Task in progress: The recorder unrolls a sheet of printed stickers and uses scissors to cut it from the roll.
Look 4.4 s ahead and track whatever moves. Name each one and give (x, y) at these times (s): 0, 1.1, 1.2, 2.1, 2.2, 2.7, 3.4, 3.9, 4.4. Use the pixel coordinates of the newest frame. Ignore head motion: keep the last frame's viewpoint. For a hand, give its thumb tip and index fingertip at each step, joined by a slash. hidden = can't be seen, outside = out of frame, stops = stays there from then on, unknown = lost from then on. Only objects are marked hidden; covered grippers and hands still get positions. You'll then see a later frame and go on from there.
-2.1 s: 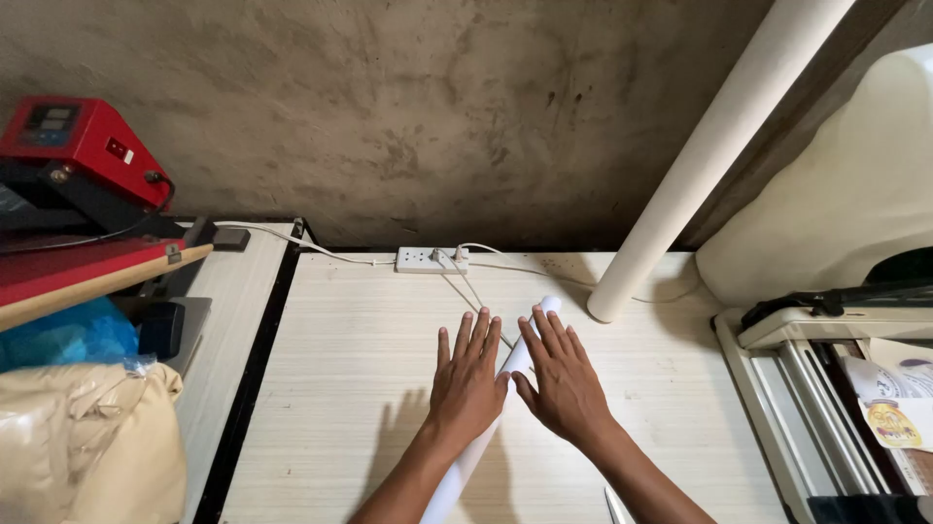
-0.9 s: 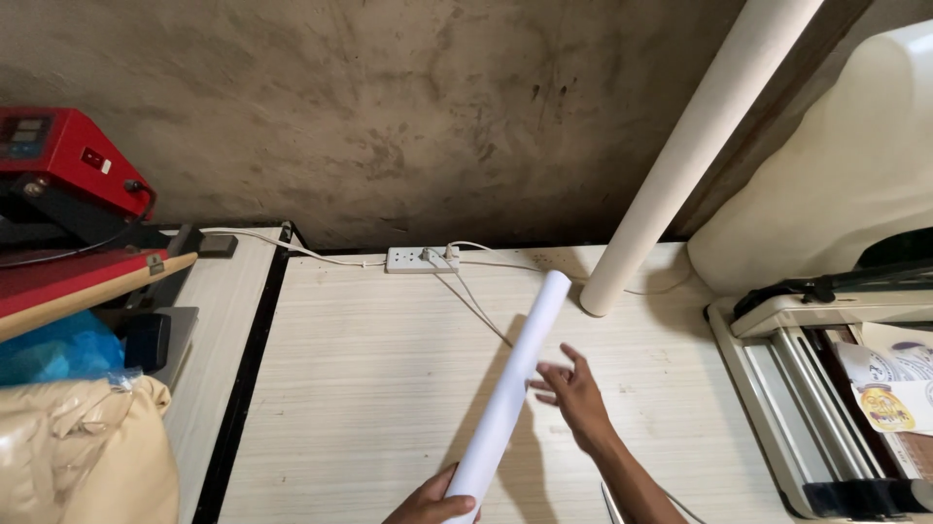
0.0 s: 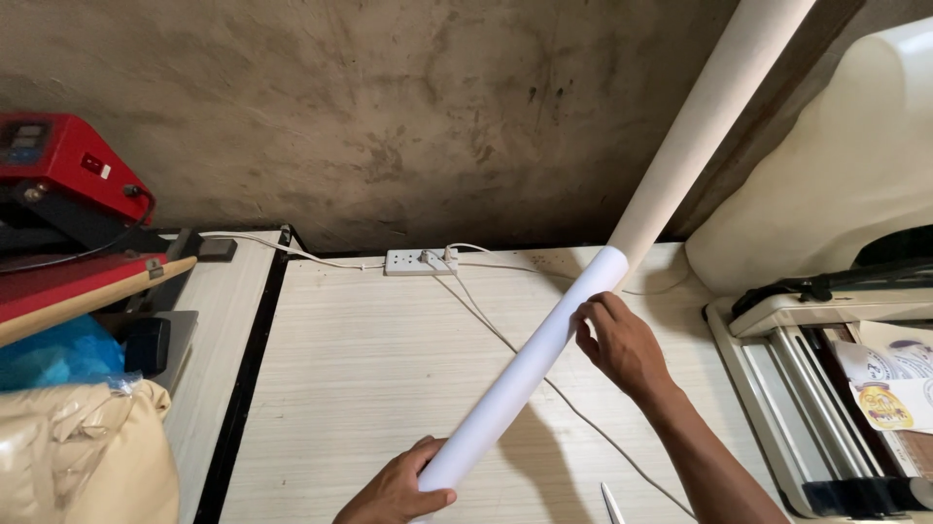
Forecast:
roll of printed sticker sheet: (525, 371) (542, 322) (538, 319) (533, 338) (536, 343) (531, 349) (529, 355) (516, 342) (328, 281)
small white paper strip: (577, 313) (584, 304) (585, 298) (602, 294) (602, 298) (611, 306) (612, 315) (611, 297) hidden
left hand: (454, 496)/(451, 451) (466, 432)/(452, 389) (468, 435)/(451, 389) (487, 461)/(484, 424) (482, 461)/(483, 427) (463, 463)/(482, 439) (450, 468)/(474, 444) (441, 460)/(467, 440) (367, 302)/(364, 288)
right hand: (577, 328)/(583, 318) (589, 308)/(585, 318) (591, 304)/(590, 318) (629, 287)/(616, 293) (632, 284)/(617, 290) (637, 278)/(606, 288) (594, 319)/(591, 314) (605, 296)/(588, 270) (540, 360)/(529, 374)

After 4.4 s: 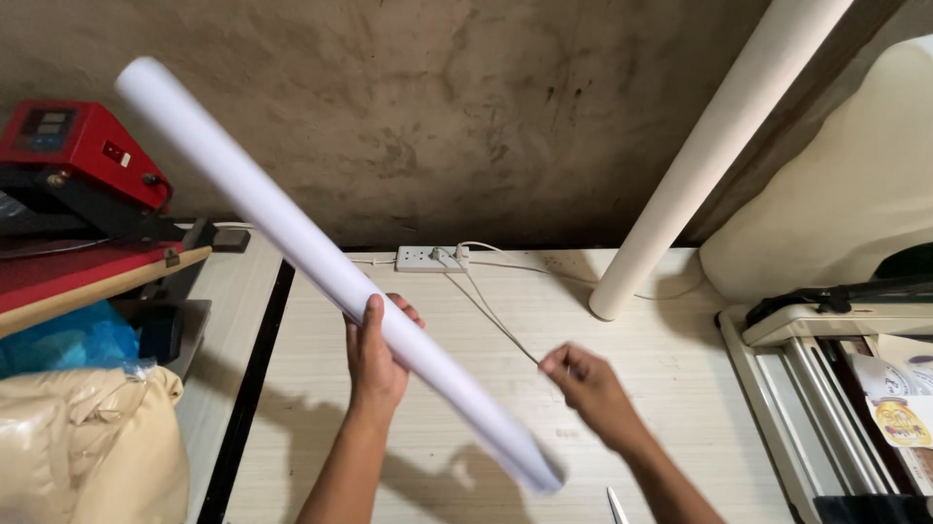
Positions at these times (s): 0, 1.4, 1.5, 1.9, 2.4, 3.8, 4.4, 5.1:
roll of printed sticker sheet: (343, 279) (292, 382) (292, 371) (309, 316) (314, 320) (364, 315) (381, 324) (370, 320)
left hand: (380, 301)/(376, 287) (393, 415)/(392, 383) (401, 404)/(397, 371) (419, 360)/(405, 323) (424, 352)/(401, 333) (398, 331)/(404, 319) stops
right hand: (551, 365)/(539, 378) (507, 419)/(509, 381) (508, 421)/(509, 368) (529, 398)/(534, 358) (527, 395)/(525, 372) (511, 393)/(507, 390) (504, 390)/(505, 385) (513, 398)/(512, 389)

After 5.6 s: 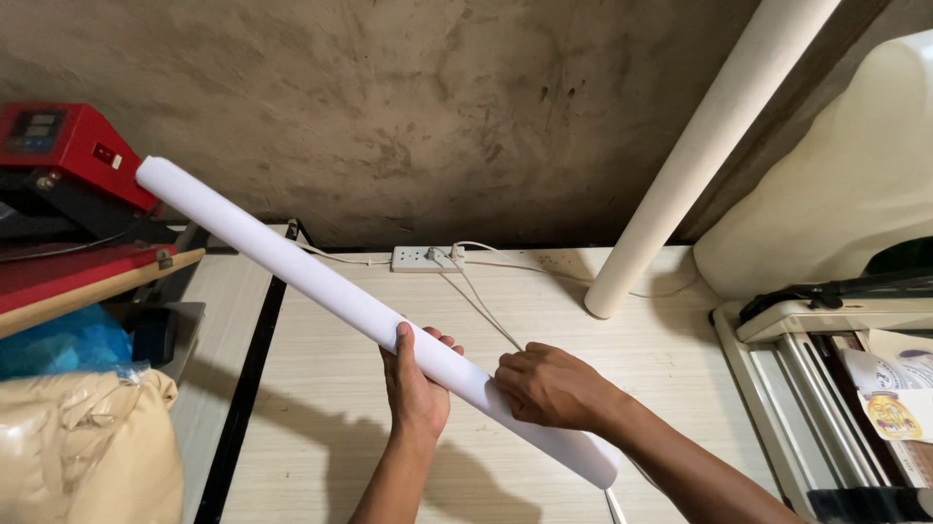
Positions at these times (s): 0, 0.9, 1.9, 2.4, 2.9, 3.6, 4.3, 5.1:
roll of printed sticker sheet: (376, 322) (359, 320) (348, 327) (335, 320) (350, 297) (336, 320) (331, 297) (357, 336)
small white paper strip: hidden (513, 374) (533, 380) (542, 377) (537, 375) (531, 388) hidden hidden
left hand: (402, 325)/(406, 319) (389, 338)/(404, 320) (439, 352)/(426, 341) (432, 357)/(421, 345) (397, 348)/(421, 320) (414, 367)/(419, 355) (431, 353)/(426, 349) (427, 362)/(421, 366)
right hand: (514, 398)/(513, 391) (519, 366)/(518, 373) (538, 352)/(532, 354) (509, 394)/(526, 396) (524, 370)/(526, 374) (503, 398)/(521, 401) (551, 337)/(560, 365) (627, 388)/(622, 383)

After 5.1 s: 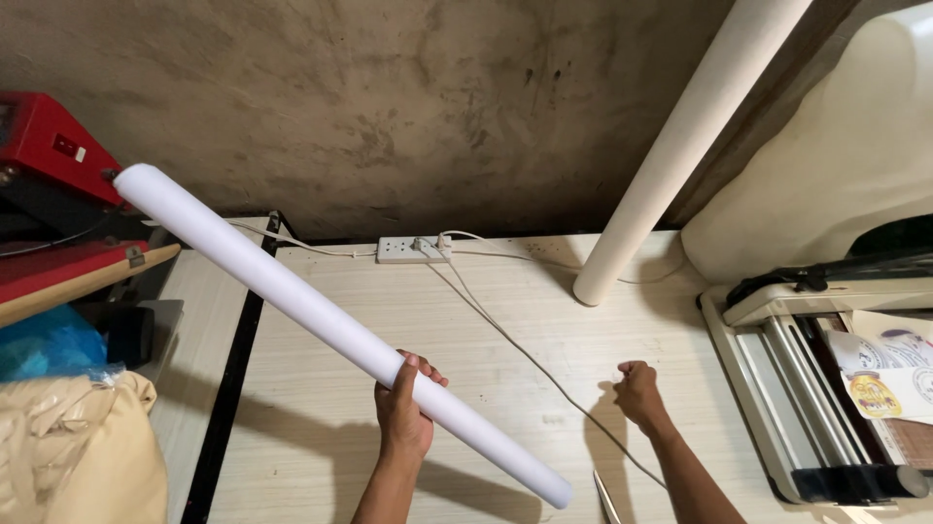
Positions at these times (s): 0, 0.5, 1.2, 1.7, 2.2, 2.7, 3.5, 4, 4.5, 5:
roll of printed sticker sheet: (344, 333) (357, 340) (417, 328) (472, 329) (480, 333) (455, 350) (475, 376) (467, 381) (475, 401) (474, 398)
left hand: (418, 358)/(412, 361) (412, 354)/(411, 358) (440, 361)/(436, 348) (440, 353)/(448, 351) (412, 321)/(432, 303) (308, 370)/(317, 359) (367, 473)/(372, 464) (373, 454)/(386, 446) (395, 431)/(403, 432) (393, 431)/(399, 431)
right hand: (622, 375)/(617, 370) (639, 383)/(643, 383) (465, 440)/(485, 390) (481, 399)/(506, 365) (516, 395)/(540, 374) (566, 399)/(583, 386) (581, 405)/(605, 392) (561, 459)/(584, 407) (532, 499)/(537, 453) (529, 488)/(554, 437)

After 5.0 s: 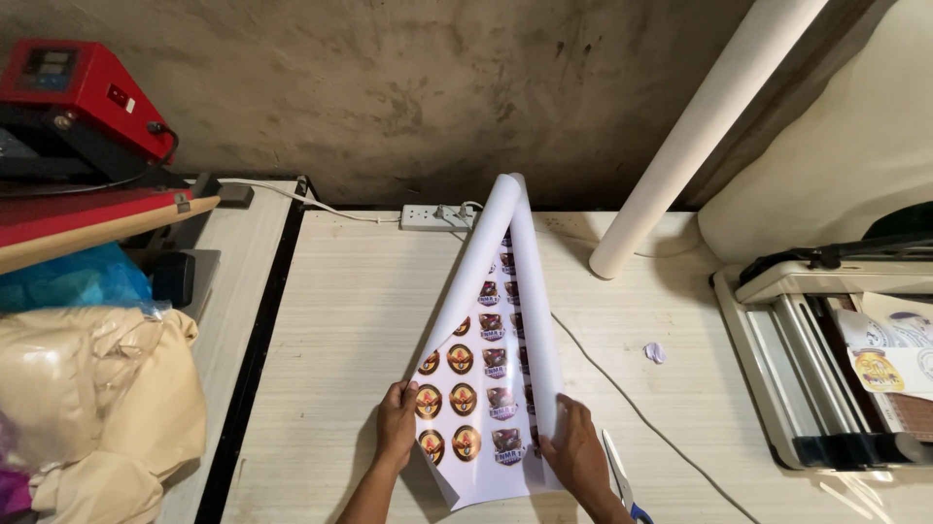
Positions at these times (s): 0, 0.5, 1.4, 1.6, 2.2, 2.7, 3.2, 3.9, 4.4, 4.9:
roll of printed sticker sheet: (490, 358) (483, 360) (413, 313) (420, 290) (492, 253) (478, 358) (492, 362) (481, 343) (483, 348) (486, 341)
left hand: (413, 385)/(418, 386) (408, 371)/(410, 366) (323, 256)/(329, 246) (301, 239)/(309, 226) (289, 299)/(295, 288) (322, 430)/(347, 409) (384, 445)/(400, 422) (380, 403)/(400, 385) (324, 407)/(327, 405) (306, 369)/(313, 381)
right hand: (540, 441)/(565, 396) (532, 438)/(561, 405) (619, 249)/(597, 229) (646, 208)/(638, 196) (722, 311)/(698, 283) (627, 438)/(608, 416) (632, 431)/(609, 408) (607, 420)/(592, 407) (654, 417)/(641, 411) (667, 382)/(659, 401)

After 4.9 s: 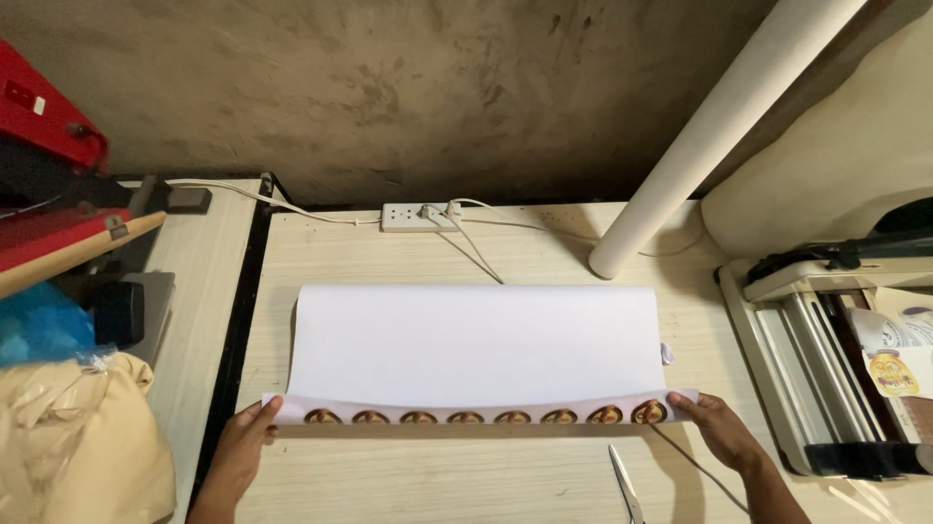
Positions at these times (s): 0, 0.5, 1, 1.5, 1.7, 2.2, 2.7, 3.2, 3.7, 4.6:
roll of printed sticker sheet: (478, 357) (476, 367) (475, 366) (475, 359) (473, 360) (464, 366) (471, 369) (480, 366) (466, 363) (465, 390)
left hand: (279, 400)/(288, 410) (302, 403)/(300, 416) (299, 401)/(295, 412) (456, 446)/(442, 381) (418, 436)/(423, 396) (397, 440)/(400, 427) (431, 460)/(434, 441) (345, 484)/(348, 409) (420, 426)/(435, 408) (437, 474)/(453, 443)
right hand: (673, 394)/(663, 412) (640, 398)/(664, 376) (497, 420)/(518, 422) (488, 395)/(509, 421) (490, 420)/(521, 415) (623, 440)/(627, 410) (519, 415)/(516, 384) (541, 431)/(533, 418) (549, 429)/(548, 412) (539, 441)/(515, 423)

